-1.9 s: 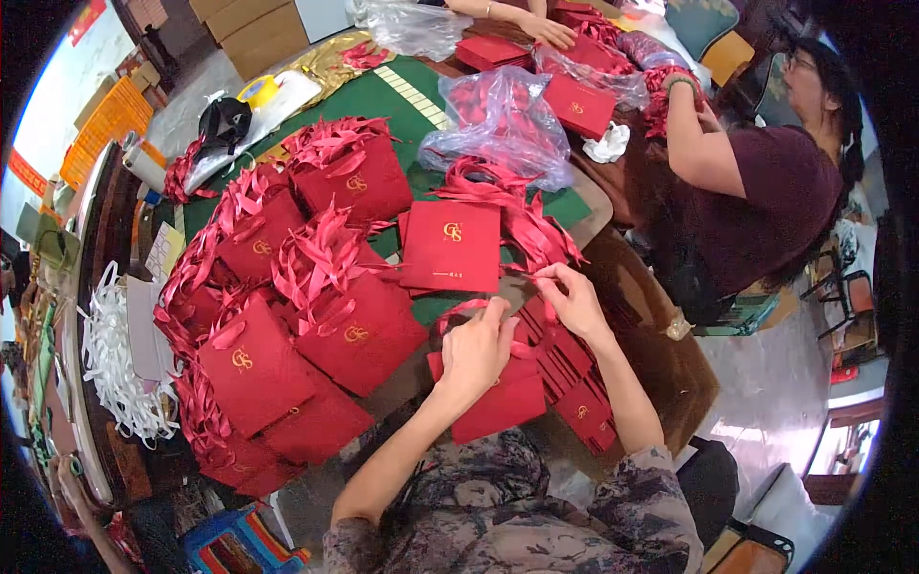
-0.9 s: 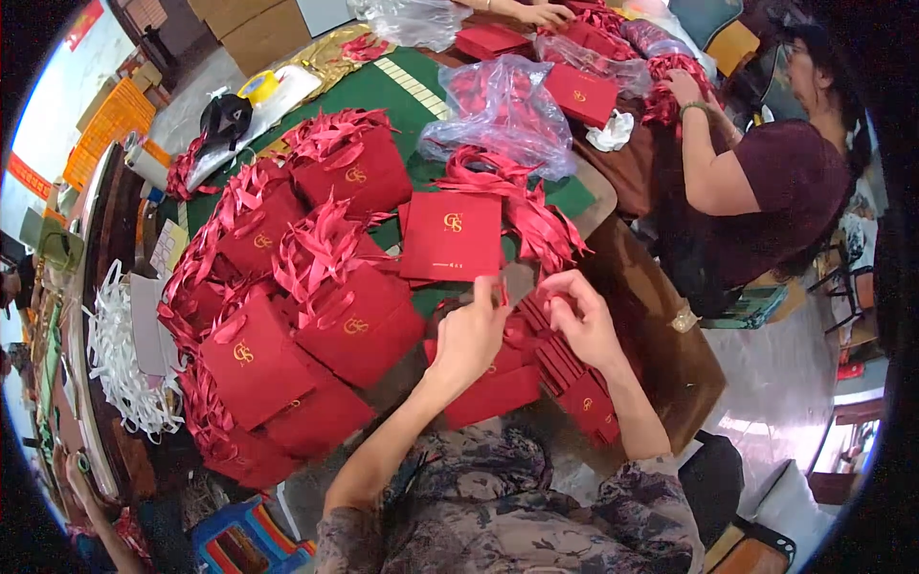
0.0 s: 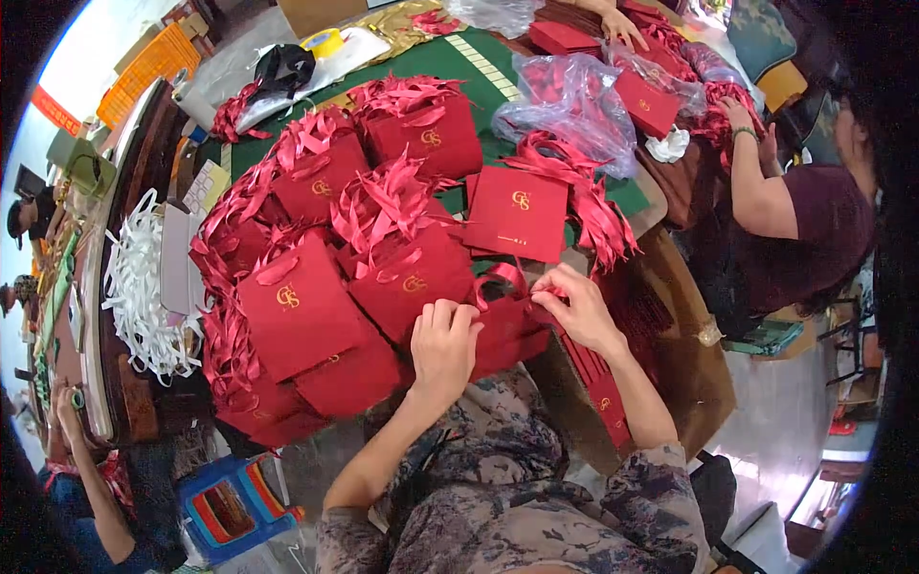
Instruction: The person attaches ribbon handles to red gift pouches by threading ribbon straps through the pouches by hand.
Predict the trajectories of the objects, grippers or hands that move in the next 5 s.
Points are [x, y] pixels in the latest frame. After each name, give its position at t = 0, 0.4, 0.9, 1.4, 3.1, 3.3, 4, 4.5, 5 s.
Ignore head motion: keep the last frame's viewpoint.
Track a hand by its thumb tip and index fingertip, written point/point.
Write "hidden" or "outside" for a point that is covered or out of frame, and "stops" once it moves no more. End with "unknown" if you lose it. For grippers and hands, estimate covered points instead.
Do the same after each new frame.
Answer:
red gift pouch with gold logo: [501, 333] [503, 334] [505, 330] [506, 324] [517, 327] [525, 335] [526, 330] [528, 331] [523, 317]
red satin ribbon: [537, 298] [515, 329] [511, 329] [509, 331] [511, 305] [509, 300] [517, 295] [516, 298] [540, 295]
left hand: [479, 326]/[474, 314] [477, 316]/[472, 313] [480, 319]/[475, 315] [483, 323]/[483, 320] [505, 345]/[515, 332] [509, 327]/[502, 315] [511, 307]/[504, 310] [515, 310]/[508, 310] [527, 336]/[495, 294]
right hand: [540, 297]/[542, 290] [504, 331]/[506, 317] [496, 329]/[503, 320] [497, 333]/[508, 327] [517, 313]/[521, 311] [516, 291]/[519, 292] [526, 288]/[527, 285] [524, 302]/[520, 290] [552, 276]/[552, 274]

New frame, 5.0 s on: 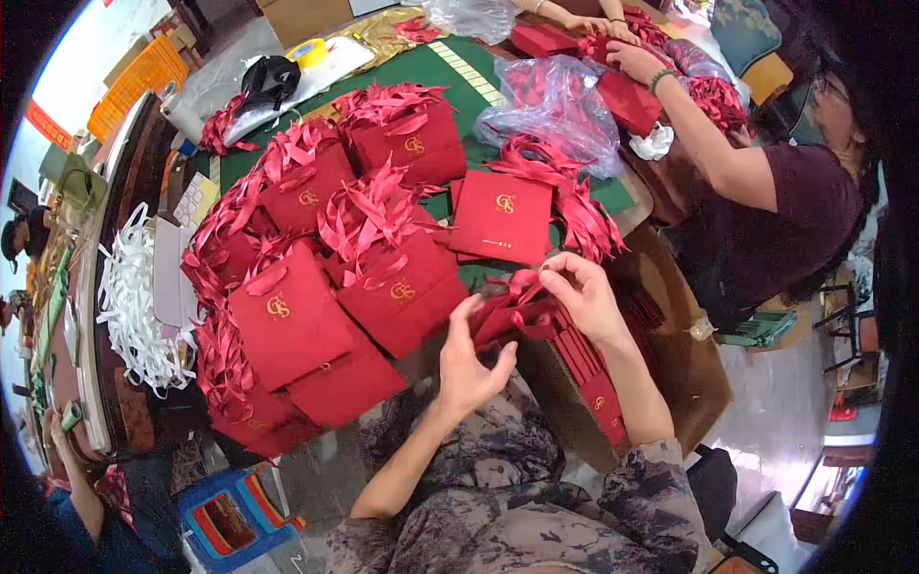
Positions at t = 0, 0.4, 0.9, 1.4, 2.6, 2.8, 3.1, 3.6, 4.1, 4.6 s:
red gift pouch with gold logo: [511, 319] [526, 352] [443, 288] [419, 298] [411, 312] stops
red gift pouch with gold logo: [503, 217] [503, 217] [503, 217] [503, 217] [525, 275] [526, 287] [533, 292] [539, 302] stops
red satin ribbon: [528, 297] [542, 262] [439, 209] [402, 258] hidden hidden hidden hidden hidden hidden
left hand: [516, 338]/[483, 297] [524, 364]/[495, 327] [450, 312]/[398, 280] [472, 352]/[466, 328] [496, 345]/[492, 339] [503, 353]/[503, 347] [532, 310]/[533, 280] [537, 294]/[530, 253] [541, 297]/[543, 262] [539, 287]/[540, 259]
right hand: [539, 277]/[540, 275] [545, 219]/[545, 222] [499, 267]/[496, 239] [464, 277]/[467, 260] [568, 315]/[563, 301] [566, 328]/[562, 313] [572, 332]/[567, 317] [598, 270]/[603, 259] [600, 247]/[605, 241] [572, 278]/[572, 270]

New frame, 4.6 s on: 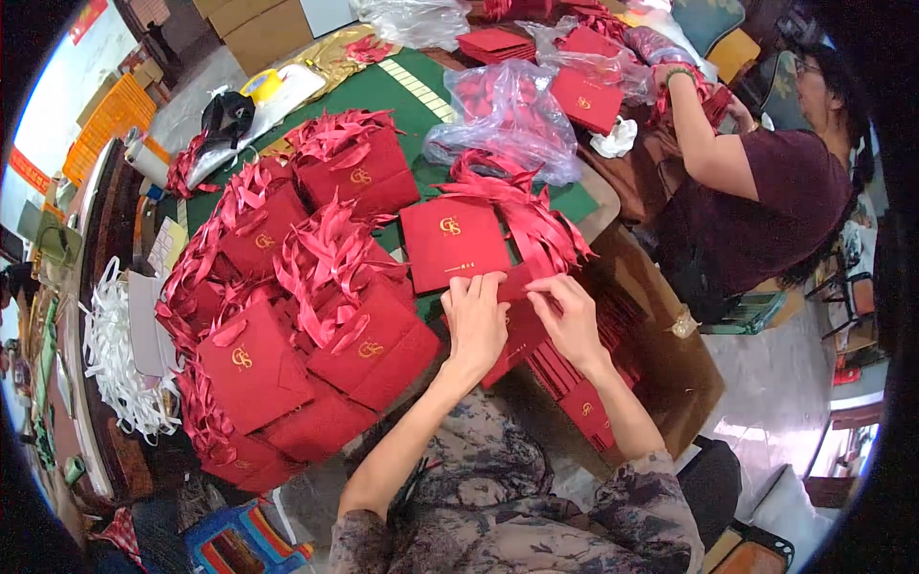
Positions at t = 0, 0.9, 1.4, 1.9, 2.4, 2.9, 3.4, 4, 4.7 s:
red gift pouch with gold logo: [508, 324] [505, 328] [505, 330] [508, 330] [515, 323] [520, 322] [531, 322] [525, 322] [537, 315]
left hand: [503, 306]/[500, 278] [495, 301]/[498, 286] [493, 296]/[500, 282] [494, 297]/[500, 284] [509, 301]/[515, 285] [504, 302]/[509, 292] [522, 318]/[522, 312] [524, 328]/[531, 322] [524, 317]/[520, 310]
right hand: [534, 294]/[535, 286] [524, 297]/[532, 293] [527, 298]/[530, 292] [529, 300]/[532, 293] [525, 301]/[533, 296] [526, 306]/[531, 296] [537, 301]/[535, 298] [534, 316]/[531, 311] [572, 240]/[569, 238]

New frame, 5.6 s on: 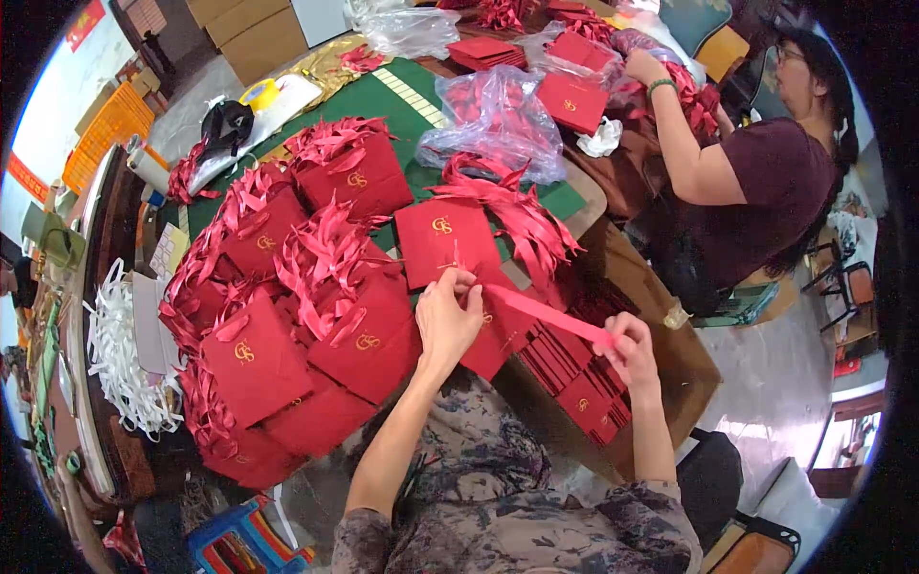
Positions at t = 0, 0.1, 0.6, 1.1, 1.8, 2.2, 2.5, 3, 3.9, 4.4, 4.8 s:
red gift pouch with gold logo: [490, 321] [490, 322] [513, 321] [508, 337] [498, 329] [505, 337] [505, 341] [508, 340] [515, 330] [506, 336] [502, 324]
red satin ribbon: [543, 311] [549, 312] [527, 295] [506, 293] [510, 277] [511, 294] [511, 296] [516, 297] [519, 294] [521, 303] [529, 298]
left hand: [478, 287]/[468, 282] [477, 286]/[467, 281] [499, 308]/[494, 300] [504, 323]/[492, 305] [477, 326]/[472, 323] [466, 313]/[466, 310] [467, 316]/[468, 314] [473, 332]/[473, 318] [480, 334]/[482, 322] [484, 338]/[486, 327] [492, 353]/[504, 332]
right hand: [609, 338]/[611, 339] [622, 342]/[619, 338] [549, 304]/[554, 299] [515, 310]/[517, 301] [524, 298]/[523, 291] [509, 330]/[503, 322] [502, 333]/[501, 323] [508, 329]/[512, 320] [498, 332]/[506, 329] [503, 337]/[509, 322] [511, 324]/[512, 321]

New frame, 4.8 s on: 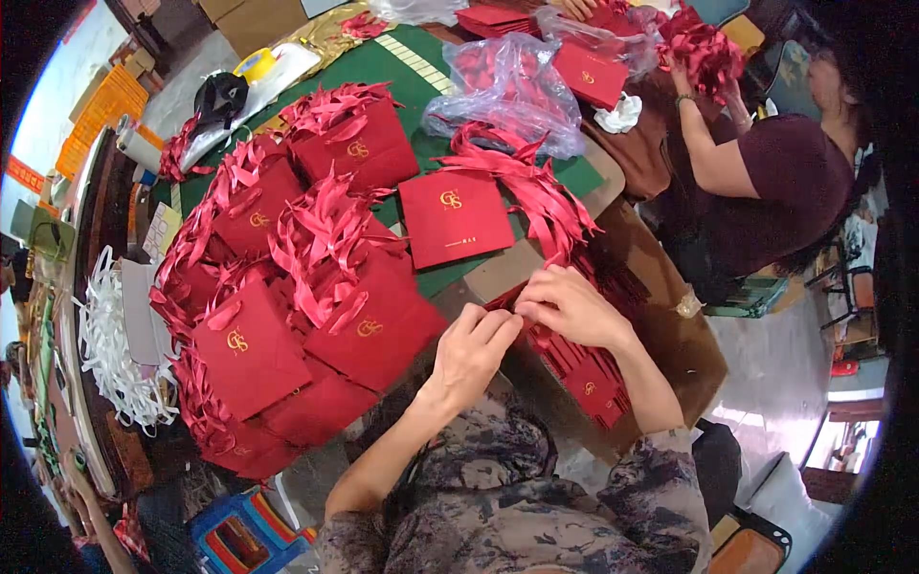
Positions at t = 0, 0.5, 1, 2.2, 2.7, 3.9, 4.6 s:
red gift pouch with gold logo: [514, 309] [513, 309] [512, 326] [513, 333] [519, 334] [473, 377] [549, 294]
red satin ribbon: [543, 281] [533, 288] [542, 284] [528, 316] [531, 309] [466, 312] [441, 267]
left hand: [503, 340]/[516, 319] [505, 315]/[508, 307] [499, 296]/[491, 295] [508, 302]/[502, 298] [511, 351]/[486, 322] [458, 388]/[450, 364] [472, 321]/[459, 289]
right hand: [523, 310]/[524, 306] [513, 284]/[515, 286] [553, 244]/[544, 245] [519, 294]/[514, 288] [542, 271]/[537, 272] [503, 326]/[508, 304] [565, 333]/[563, 304]

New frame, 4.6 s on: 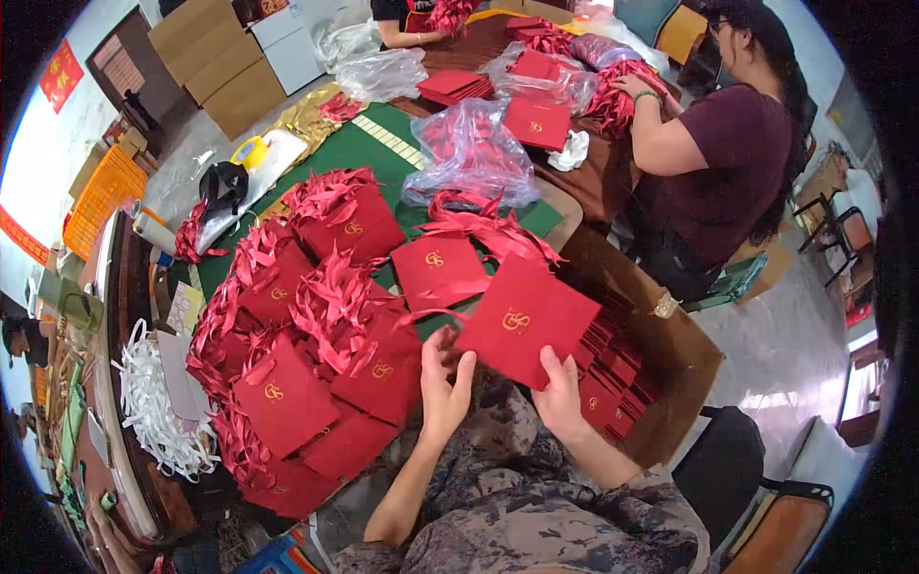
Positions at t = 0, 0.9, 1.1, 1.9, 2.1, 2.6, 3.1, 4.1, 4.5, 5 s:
red gift pouch with gold logo: [526, 321] [494, 353] [491, 350] [495, 357] [492, 357] [495, 355] stops
red satin ribbon: [434, 314] [454, 301] [450, 302] [460, 298] [459, 297] [455, 298] [459, 298] [465, 301] stops
left hand: [466, 354]/[451, 330] [480, 343]/[477, 312] [482, 341]/[482, 313] [483, 340]/[483, 312] [483, 341]/[485, 312] [484, 340]/[483, 313] [485, 340]/[484, 315] [488, 337]/[492, 321] [493, 339]/[495, 324] [495, 340]/[498, 332]
right hand: [544, 350]/[540, 327] [530, 372]/[530, 374] [545, 333]/[546, 330] [515, 333]/[511, 323] [502, 340]/[497, 327] [512, 331]/[513, 322] [507, 326]/[509, 319] [501, 326]/[507, 319] [512, 314]/[515, 308] [501, 327]/[503, 323]

